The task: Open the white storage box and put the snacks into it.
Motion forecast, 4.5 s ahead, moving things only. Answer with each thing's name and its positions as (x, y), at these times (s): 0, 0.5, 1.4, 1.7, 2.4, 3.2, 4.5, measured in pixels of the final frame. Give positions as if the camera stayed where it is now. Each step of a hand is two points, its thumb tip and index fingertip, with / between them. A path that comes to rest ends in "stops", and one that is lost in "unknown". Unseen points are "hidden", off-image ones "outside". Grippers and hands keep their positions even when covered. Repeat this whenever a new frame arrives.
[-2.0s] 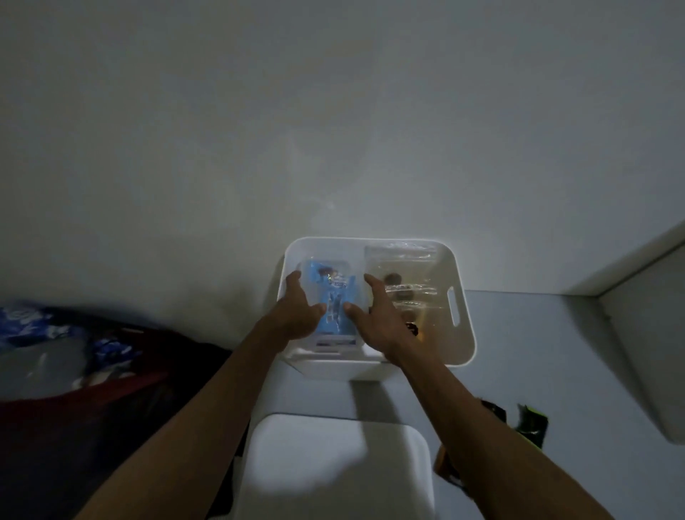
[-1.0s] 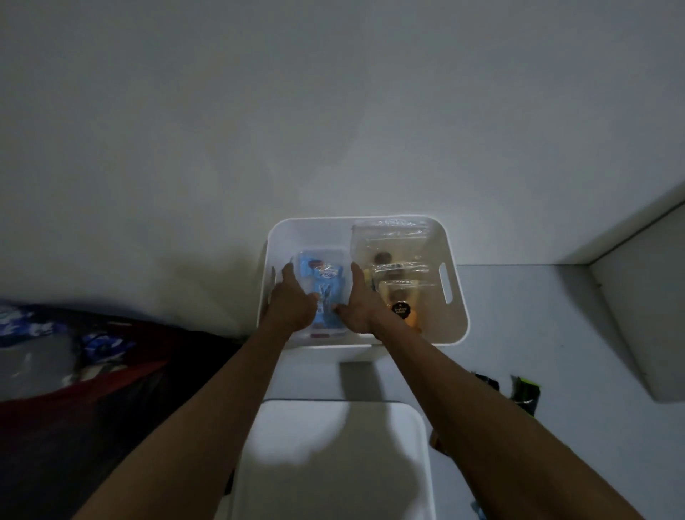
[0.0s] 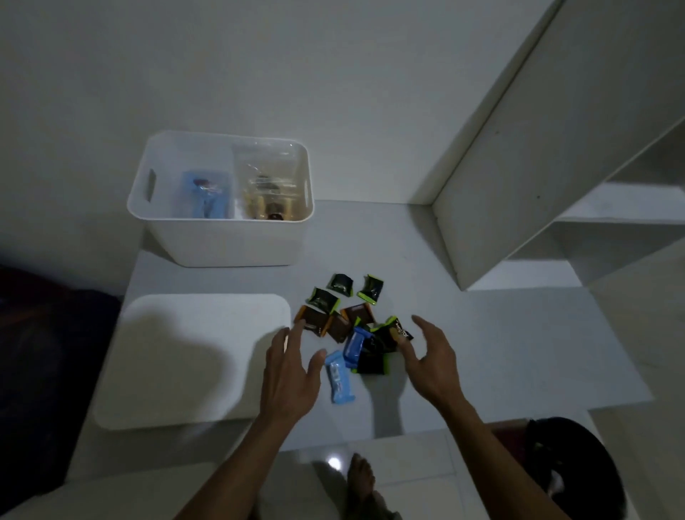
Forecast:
handful of blue and green-black snack packets: (353, 359) (366, 343) (362, 351) (365, 337) (376, 341) (270, 215) hidden
handful of green-black snack packets: (391, 333) (394, 331) (398, 330) (398, 326) (400, 338) (343, 202) hidden
left hand: (321, 349)/(301, 321) (371, 360)/(361, 339) (362, 362)/(351, 356) (368, 348)/(354, 328) (375, 348)/(367, 329) (277, 216)/(251, 191) (295, 189)/(292, 180)
right hand: (400, 337)/(413, 320) (381, 353)/(375, 331) (391, 340)/(386, 329) (386, 339)/(382, 322) (395, 342)/(398, 328) (337, 197)/(339, 180) (369, 200)/(373, 194)

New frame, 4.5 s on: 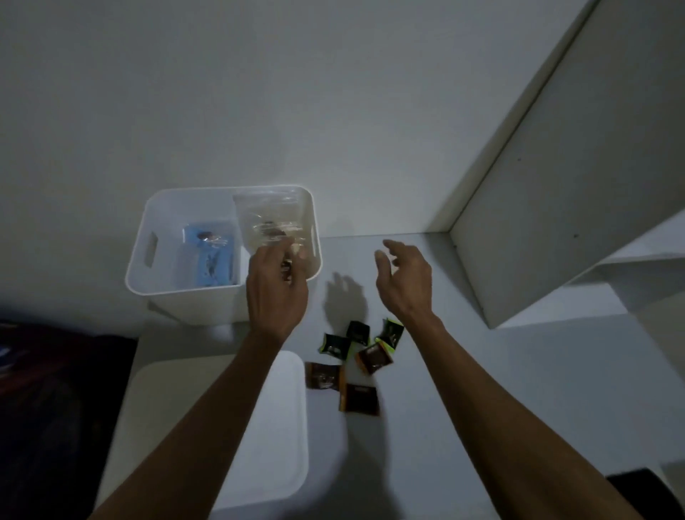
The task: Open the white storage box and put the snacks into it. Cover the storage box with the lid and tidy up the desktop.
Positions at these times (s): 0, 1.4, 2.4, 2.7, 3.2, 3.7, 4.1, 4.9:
handful of brown and green-black snack packets: (337, 375) (362, 360) (366, 356) (343, 314) (234, 221) (268, 272) (268, 272) hidden
handful of dark snack packets with green and orange edges: (376, 342) (392, 336) (399, 340) (390, 300) (290, 212) (288, 269) (288, 269) hidden
left hand: (298, 254)/(293, 242) (376, 357)/(358, 347) (377, 350)/(363, 339) (354, 307)/(340, 297) (242, 208)/(233, 213) (244, 220)/(253, 242) (234, 230)/(240, 236) (184, 486)/(158, 472)
right hand: (380, 253)/(384, 244) (392, 337)/(400, 327) (399, 340)/(407, 322) (391, 302)/(402, 280) (276, 206)/(289, 189) (285, 221)/(292, 217) (305, 232)/(315, 221) (298, 443)/(314, 412)

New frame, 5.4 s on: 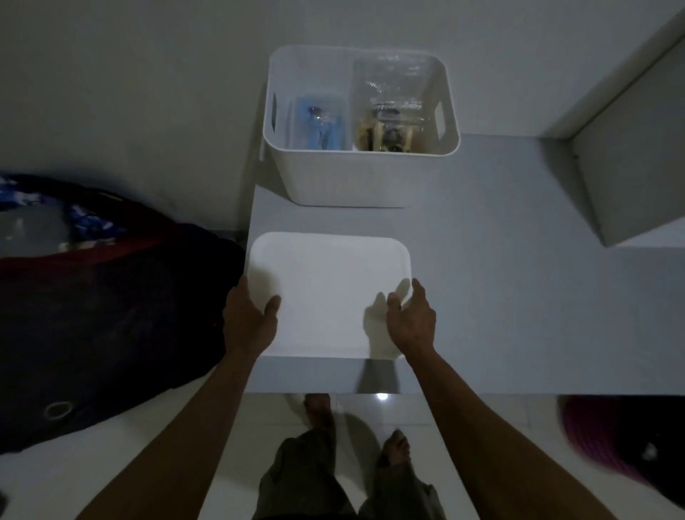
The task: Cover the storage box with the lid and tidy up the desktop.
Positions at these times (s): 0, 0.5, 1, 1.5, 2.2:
white box lid: (327, 295) (319, 311) (399, 313) (398, 159) (361, 101)
left hand: (278, 298)/(247, 280) (279, 319)/(232, 298) (355, 331)/(285, 297) (353, 170)/(266, 122) (330, 108)/(269, 83)
right hand: (391, 292)/(415, 281) (395, 307)/(411, 297) (485, 335)/(505, 324) (490, 181)/(520, 155) (428, 98)/(461, 92)

